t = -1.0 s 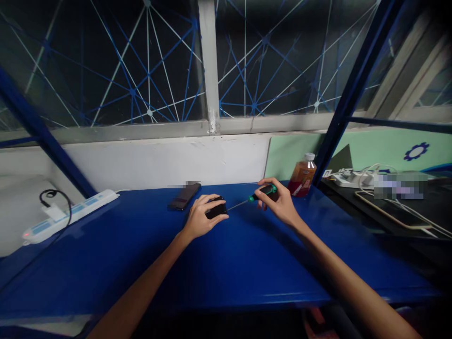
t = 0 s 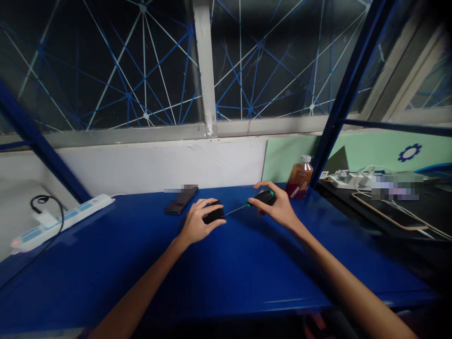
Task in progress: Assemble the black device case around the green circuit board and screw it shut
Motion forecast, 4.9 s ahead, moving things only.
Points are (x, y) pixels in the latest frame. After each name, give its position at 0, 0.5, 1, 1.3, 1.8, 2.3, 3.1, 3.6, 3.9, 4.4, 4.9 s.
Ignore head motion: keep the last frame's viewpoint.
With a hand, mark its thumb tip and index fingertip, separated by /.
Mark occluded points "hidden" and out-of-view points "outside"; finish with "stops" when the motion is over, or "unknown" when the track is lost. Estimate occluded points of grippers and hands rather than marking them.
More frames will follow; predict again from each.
left hand: (224, 221)/(224, 208) (223, 220)/(223, 207) (223, 219)/(222, 206) (225, 220)/(223, 204) (227, 226)/(225, 203) (228, 226)/(226, 204) (228, 227)/(226, 202) (227, 227)/(224, 200) (227, 227)/(225, 200) (227, 227)/(223, 196) (227, 226)/(223, 196)
right hand: (251, 201)/(255, 191) (255, 199)/(258, 183) (253, 199)/(258, 183) (260, 188)/(264, 186) (256, 190)/(262, 189) (256, 190)/(261, 190) (258, 189)/(261, 190) (260, 187)/(261, 191) (260, 186)/(262, 191) (261, 188)/(262, 185) (262, 188)/(263, 186)

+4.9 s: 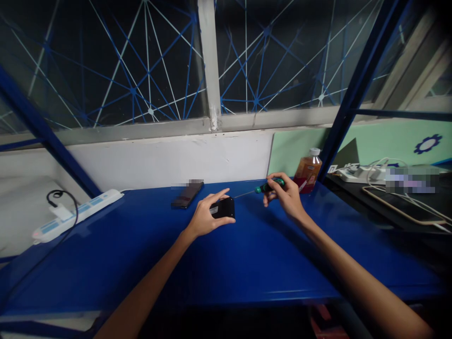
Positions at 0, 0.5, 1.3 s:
right hand: (270, 181)/(270, 180) (270, 180)/(269, 180) (262, 190)/(264, 191)

